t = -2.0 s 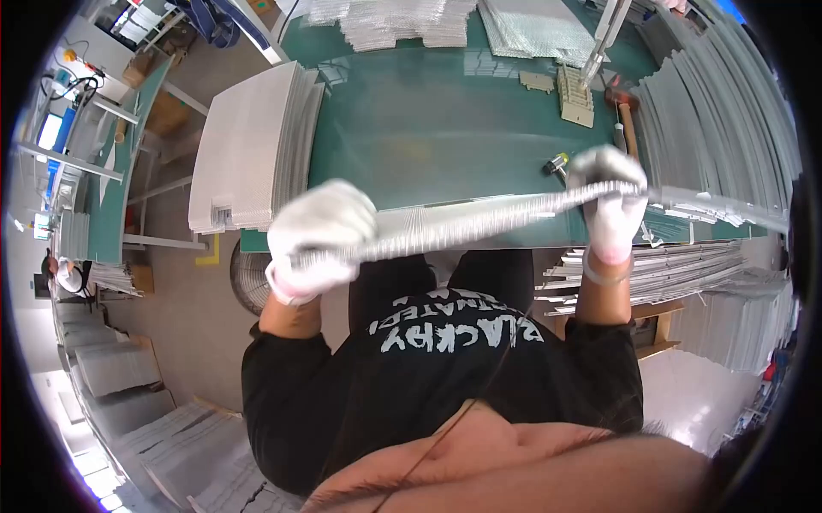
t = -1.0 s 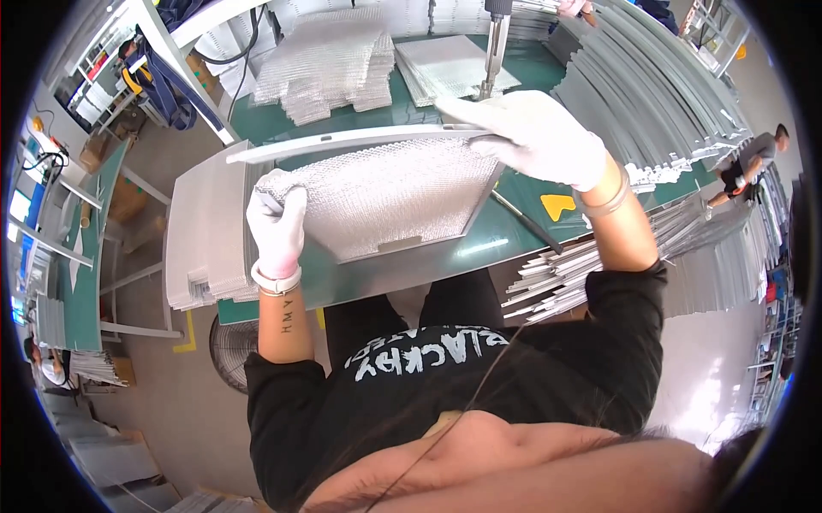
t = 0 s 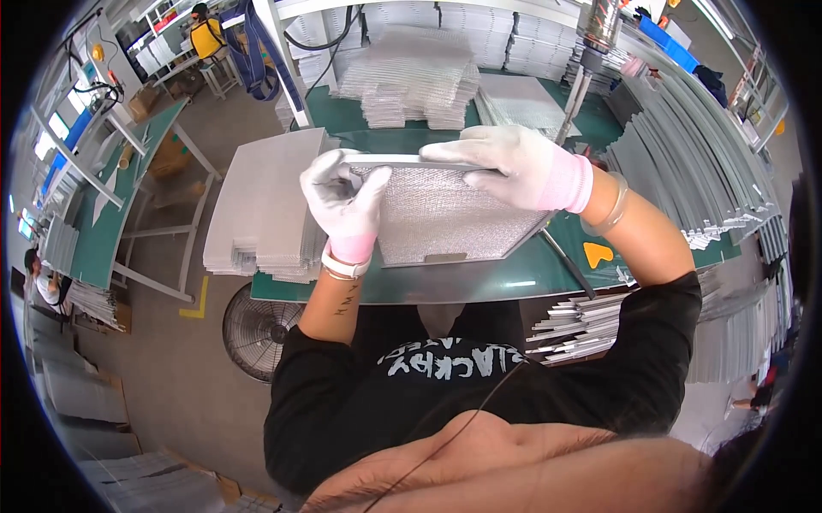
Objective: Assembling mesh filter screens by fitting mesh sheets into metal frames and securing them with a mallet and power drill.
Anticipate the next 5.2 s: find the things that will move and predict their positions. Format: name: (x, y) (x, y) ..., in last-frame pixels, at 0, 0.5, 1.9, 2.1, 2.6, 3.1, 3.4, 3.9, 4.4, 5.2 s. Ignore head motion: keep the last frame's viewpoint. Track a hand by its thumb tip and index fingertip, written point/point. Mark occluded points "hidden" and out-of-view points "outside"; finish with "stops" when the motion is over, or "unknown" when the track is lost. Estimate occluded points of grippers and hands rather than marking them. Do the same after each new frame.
metal-framed mesh filter: (443, 212) (438, 213) (454, 182) (454, 183) (438, 233) (450, 240) (503, 281) (503, 281) (445, 225) (474, 179)
black-handled mallet with yellow tip: (564, 258) (564, 258) (609, 185) (587, 203) (578, 253) stops
power drill with screw feeder: (595, 38) (595, 38) (595, 38) (595, 38) (595, 38) (604, 106) (648, 153) (627, 143) (613, 147) (627, 110)
left hand: (389, 173)/(338, 156) (362, 173)/(338, 152) (543, 190)/(542, 143) (544, 192)/(544, 144) (482, 308)/(479, 307) (473, 317)/(486, 281) (660, 137)/(615, 38) (604, 209)/(583, 99) (466, 314)/(480, 309) (564, 220)/(554, 209)
right hand: (479, 173)/(428, 142) (475, 181)/(426, 155) (621, 231)/(611, 195) (597, 245)/(596, 199) (584, 144)/(609, 107) outside outside (712, 25)/(698, 9) (666, 35)/(648, 25) (657, 21)/(639, 19)

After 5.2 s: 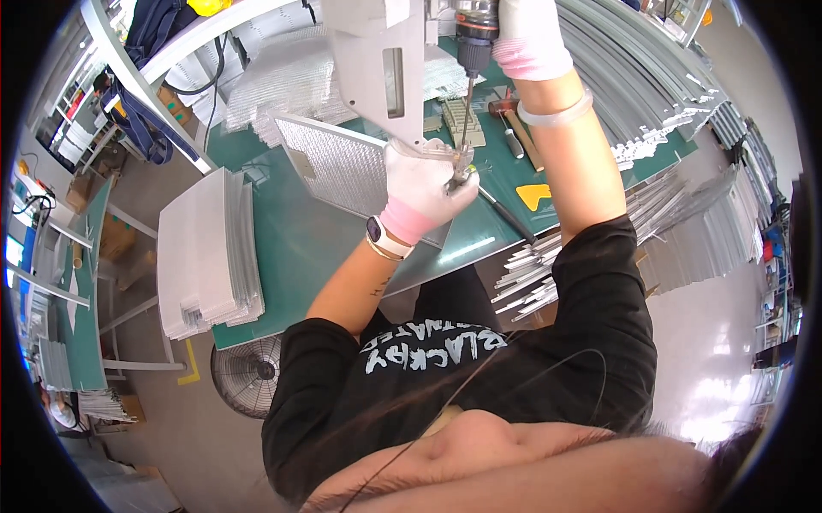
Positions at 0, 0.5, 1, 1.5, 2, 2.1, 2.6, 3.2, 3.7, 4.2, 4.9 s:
metal-framed mesh filter: (353, 173) (352, 174) (435, 226) (390, 196) (345, 167) (336, 171) (363, 275) (388, 295) (380, 278) (407, 296) (426, 311)
power drill with screw feeder: (437, 38) (434, 56) (400, 77) (382, 93) (430, 57) (420, 45) (401, 71) (398, 109) (429, 88) (398, 90) (380, 180)
left hand: (471, 179)/(454, 170) (473, 179)/(470, 163) (463, 185)/(453, 178) (469, 193)/(459, 178) (454, 201)/(444, 188) (443, 208)/(428, 202) (360, 352)/(371, 337) (310, 191)/(335, 157) (341, 228)/(320, 216) (392, 272)/(372, 271) (400, 307)/(397, 285)
right hand: outside outside outside outside/(374, 4) outside outside outside (439, 67)/(431, 64) (542, 37)/(520, 5) (451, 2)/outside (411, 104)/(387, 140)

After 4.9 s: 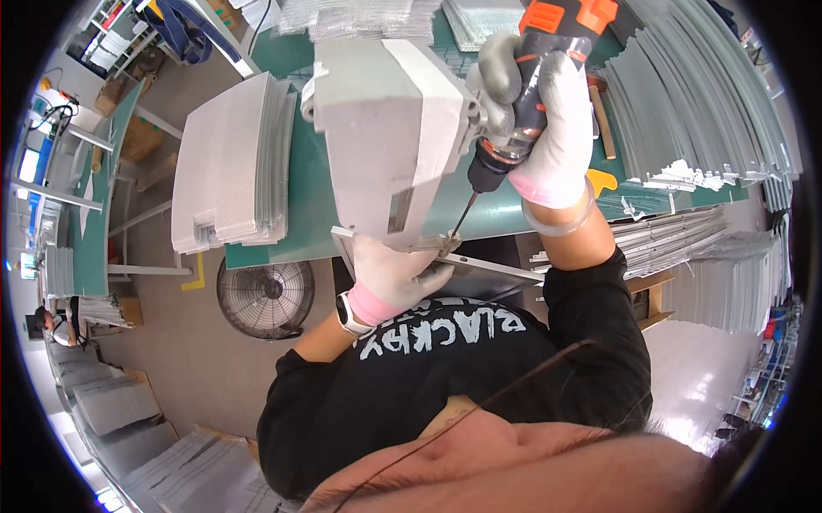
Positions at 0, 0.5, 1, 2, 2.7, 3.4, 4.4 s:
metal-framed mesh filter: (462, 272) (469, 276) (469, 275) (425, 208) (424, 209) (408, 178) (431, 161)
black-handled mallet with yellow tip: (559, 164) (559, 164) (559, 164) (559, 164) (485, 118) (382, 139) (515, 269)
power drill with screw feeder: (462, 122) (511, 142) (519, 149) outside stops
left hand: (442, 266)/(446, 242) (450, 267)/(465, 246) (452, 269)/(461, 247) (334, 225)/(326, 204) (342, 295)/(354, 290) (356, 281)/(363, 255) (418, 258)/(423, 245)
right hand: (567, 49)/(506, 80) (567, 154)/(528, 84) (575, 145)/(510, 81) (592, 166)/(607, 139) (493, 145)/(491, 112) (404, 160)/(389, 131) (529, 299)/(524, 272)

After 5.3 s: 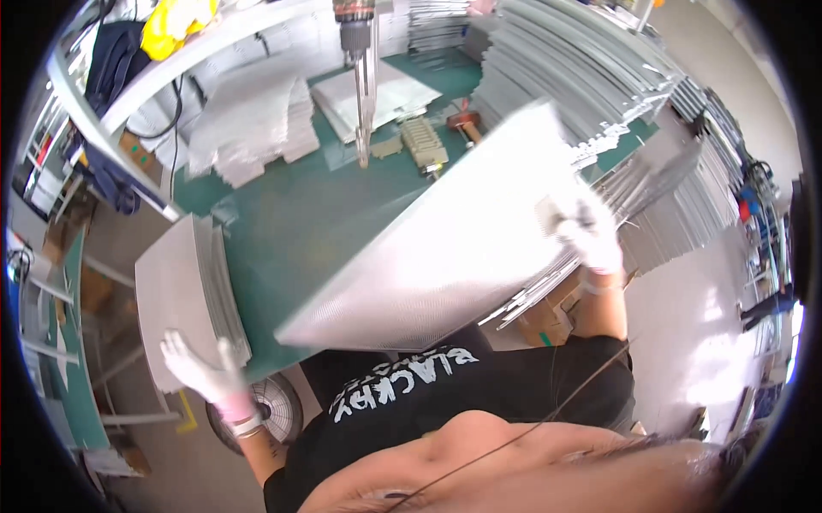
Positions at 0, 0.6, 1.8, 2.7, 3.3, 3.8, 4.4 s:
fine notched mesh sheet: (173, 295) (174, 289) (300, 271) (318, 251) (318, 251) (318, 251) (323, 243)
coarse notched mesh sheet: (250, 113) (250, 113) (239, 112) (236, 175) (306, 264) (332, 253) (332, 248)
left hand: (237, 345)/(202, 332) (189, 325)/(159, 318) (366, 341)/(340, 320) (214, 257)/(210, 238) (300, 350)/(290, 338) (314, 288)/(275, 266) (319, 287)/(285, 267)
right hand: (564, 221)/(565, 179) (664, 50)/(669, 56) (257, 93)/(256, 92) (336, 201)/(327, 187) (446, 257)/(449, 226) (389, 250)/(386, 213) (386, 260)/(386, 222)

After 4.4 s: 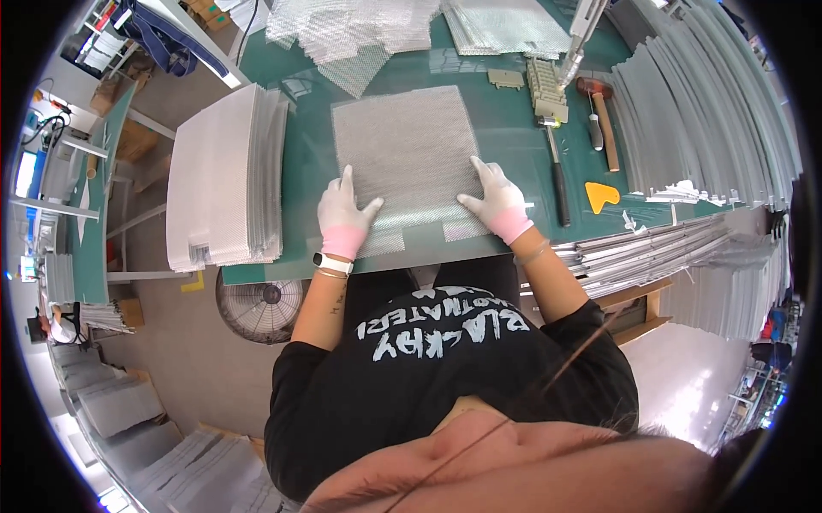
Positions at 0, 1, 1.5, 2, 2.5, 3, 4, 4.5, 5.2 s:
fine notched mesh sheet: (411, 167) (417, 165) (417, 165) (417, 165) (417, 165) (412, 166) (414, 194) stops
coarse notched mesh sheet: (411, 167) (417, 165) (417, 165) (417, 165) (417, 165) (412, 166) (414, 194) stops
coarse notched mesh sheet: (507, 23) (518, 2) (566, 3) (353, 100) (426, 177) (412, 166) (414, 194) stops
olive plastic latch plate: (505, 78) (505, 78) (505, 78) (505, 78) (505, 78) (505, 78) (492, 90) (431, 289) (434, 276)
left hand: (379, 200)/(348, 166) (339, 221)/(324, 185) (368, 211)/(355, 177) (367, 229)/(358, 195) (397, 242)/(373, 207) (381, 218)/(362, 187) (404, 316)/(399, 291) (394, 267)/(407, 267) (402, 269)/(410, 273)
right hand: (462, 198)/(477, 158) (513, 30)/(547, 18) (571, 28)/(617, 27) (509, 213)/(558, 159) (494, 214)/(505, 177) (467, 195)/(481, 162) (497, 100)/(501, 80) (435, 289)/(436, 270) (441, 268)/(441, 258)

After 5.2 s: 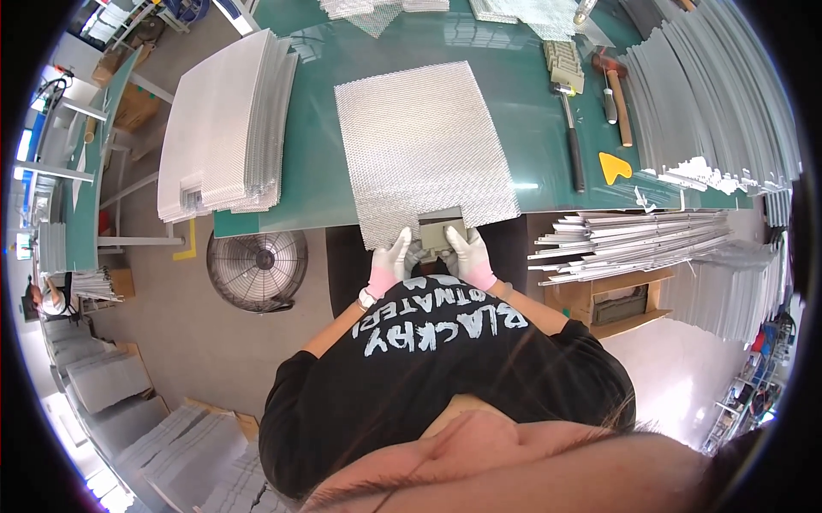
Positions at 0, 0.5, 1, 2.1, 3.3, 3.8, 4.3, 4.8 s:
fine notched mesh sheet: (424, 149) (421, 149) (414, 151) (432, 145) (454, 165) (456, 121) stops
coarse notched mesh sheet: (424, 149) (421, 149) (414, 151) (432, 145) (454, 165) (456, 121) stops
coarse notched mesh sheet: (424, 149) (421, 149) (414, 151) (432, 145) (454, 165) (456, 121) stops
olive plastic latch plate: (441, 236) (440, 240) (435, 237) (457, 229) (484, 235) (445, 178) stops
long aluminium frame strip: hidden hidden hidden hidden hidden (612, 248) (480, 255) (541, 289)
left hand: (407, 228)/(415, 233) (406, 231)/(414, 232) (424, 232)/(431, 246) (450, 200)/(462, 153) (465, 218)/(478, 186) (467, 277)/(476, 273) (257, 202)/(314, 183) (373, 240)/(371, 220)
right hand: (448, 230)/(447, 221) (444, 235)/(447, 228) (451, 223)/(448, 224) (463, 220)/(446, 226) (466, 221)/(455, 224) (524, 257)/(523, 252) (598, 247)/(579, 230) (601, 121)/(589, 125)

